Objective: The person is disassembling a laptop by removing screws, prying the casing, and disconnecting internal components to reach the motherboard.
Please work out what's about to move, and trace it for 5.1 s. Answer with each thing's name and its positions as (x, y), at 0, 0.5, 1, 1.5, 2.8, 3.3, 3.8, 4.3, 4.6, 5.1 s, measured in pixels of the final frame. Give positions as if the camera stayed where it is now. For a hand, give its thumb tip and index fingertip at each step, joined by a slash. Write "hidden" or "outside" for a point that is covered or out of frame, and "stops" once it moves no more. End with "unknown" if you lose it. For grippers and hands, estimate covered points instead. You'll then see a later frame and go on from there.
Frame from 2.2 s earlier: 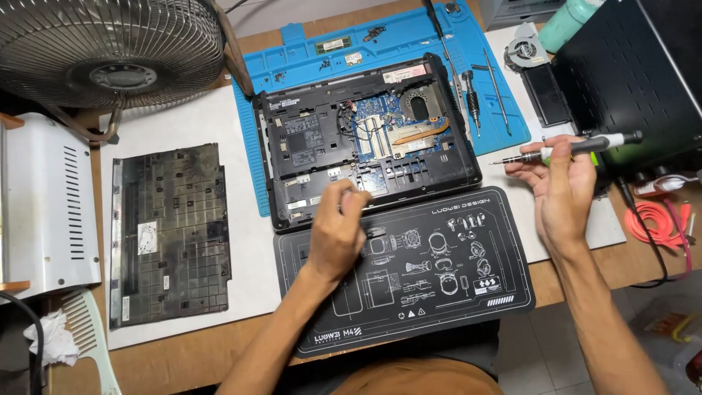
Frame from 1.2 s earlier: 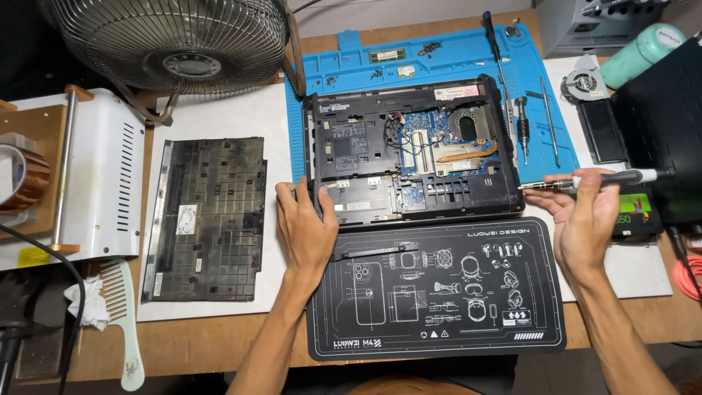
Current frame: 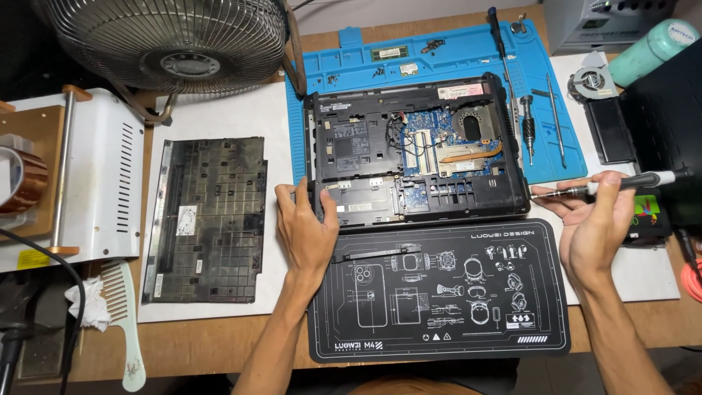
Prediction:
black and white precision screwdriver: (605, 185) (576, 173) (587, 171) (653, 173) (484, 210) (486, 215) (573, 152) (506, 11) (482, 13) (483, 10)
black plastic slot filler card: hidden hidden (528, 188) (565, 179) (414, 227) (427, 232) (501, 176) (479, 45) stops
left hand: (324, 194)/(303, 177) (324, 193)/(301, 175) (321, 192)/(304, 175) (310, 210)/(316, 182) (399, 246)/(419, 243) (406, 253)/(428, 244) (409, 257)/(420, 237) (413, 246)/(413, 222) stops
right hand: (613, 175)/(599, 182) (531, 192)/(560, 200) (544, 188)/(567, 192) (594, 180)/(618, 188) (432, 241)/(464, 238) (438, 247)/(469, 240) (513, 178)/(540, 182) (502, 40)/(508, 38) (498, 43)/(491, 37) (502, 39)/(492, 34)

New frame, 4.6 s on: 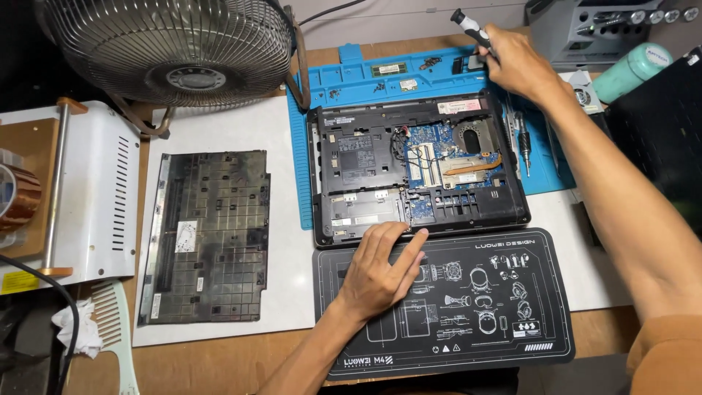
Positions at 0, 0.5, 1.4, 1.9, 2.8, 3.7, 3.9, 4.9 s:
black and white precision screwdriver: (476, 33) (477, 31) (493, 24) (522, 39) (545, 45) (543, 47) (544, 47) (528, 53)
right hand: (491, 61)/(485, 55) (495, 57)/(485, 52) (479, 52)/(495, 45) (506, 43)/(508, 56) (537, 43)/(535, 40) (540, 42)/(538, 36) (542, 41)/(540, 37) (520, 53)/(526, 42)

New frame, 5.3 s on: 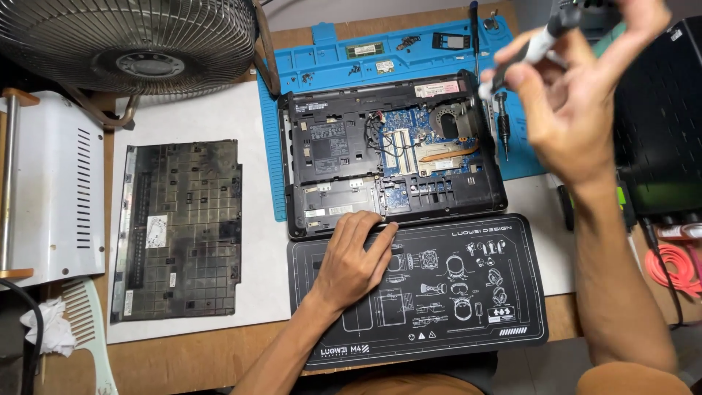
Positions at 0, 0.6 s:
black and white precision screwdriver: (526, 55) (486, 157)
right hand: (517, 62)/outside (486, 159)/(526, 147)

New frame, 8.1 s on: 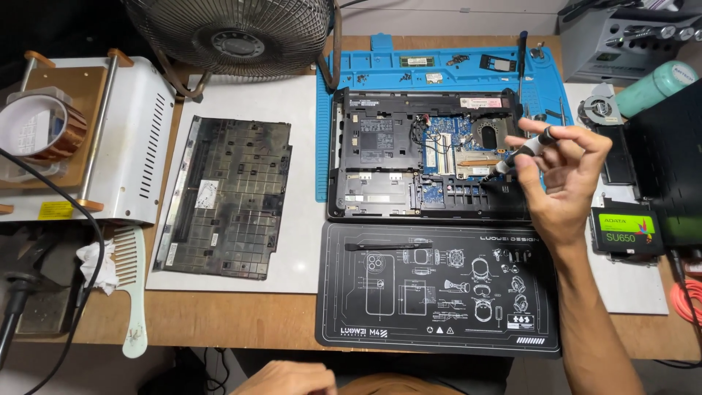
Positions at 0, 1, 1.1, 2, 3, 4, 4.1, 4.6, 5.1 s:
black and white precision screwdriver: (520, 155) (541, 153) (548, 151) (639, 150) (588, 155) (590, 149) (593, 148) (604, 130) (615, 136)
left hand: outside (485, 191)/(478, 173) (483, 188)/(478, 168) (478, 128)/(464, 135) (387, 72)/(393, 82) (394, 74)/(393, 79) (394, 74)/(393, 79) (411, 84)/(404, 87) (417, 93)/(408, 92)
right hand: (521, 157)/(557, 140) (517, 165)/(554, 144) (527, 163)/(558, 142) (587, 165)/(644, 146) (532, 172)/(557, 159) (535, 165)/(560, 150) (536, 165)/(560, 149) (571, 148)/(586, 117) (589, 147)/(597, 128)

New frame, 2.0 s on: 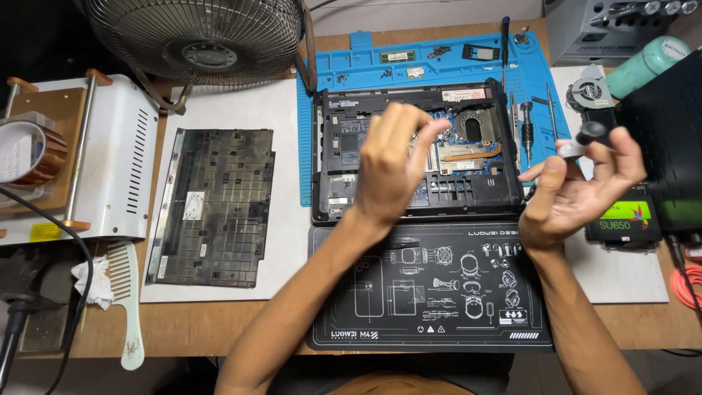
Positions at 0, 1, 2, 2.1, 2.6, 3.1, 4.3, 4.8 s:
black and white precision screwdriver: (570, 153) (547, 145) (545, 140) (547, 140) (567, 123) (583, 128) (587, 131) (586, 135)
left hand: (446, 126)/(433, 135) (366, 71)/(372, 81) (374, 72)/(372, 78) (374, 72)/(372, 78) (390, 82)/(383, 85) (396, 90)/(387, 90) (389, 92)/(388, 93) (388, 90)/(386, 91)
right hand: (562, 157)/(617, 135) (511, 166)/(534, 151) (513, 159)/(536, 142) (514, 159)/(536, 141) (552, 138)/(564, 106) (572, 135)/(579, 115) (569, 148)/(569, 132) (552, 153)/(559, 138)

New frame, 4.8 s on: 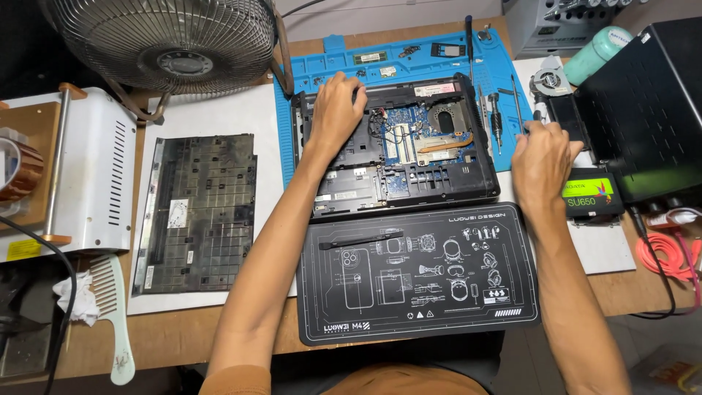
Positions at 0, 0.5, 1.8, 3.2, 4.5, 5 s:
black and white precision screwdriver: (541, 114) (536, 134) stops
black laptop with exposed motherboard: (393, 147) (393, 147) (393, 147) (393, 150) (391, 142) (396, 170)
thin metal spudger: (518, 105) (528, 119) hidden (447, 245) (451, 250) (498, 234)
black tweezers: (361, 240) (361, 240) (443, 232) (516, 148) stops
left hand: (363, 89)/(360, 90) (359, 91)/(359, 92) (363, 89)/(361, 94) (384, 90)/(363, 94) (401, 70)/(370, 79) (315, 120)/(319, 141)
right hand: (520, 139)/(525, 124) (536, 156)/(533, 145) (437, 245)/(432, 228) (449, 224)/(410, 216) (451, 223)/(414, 214) (477, 219)/(455, 237)

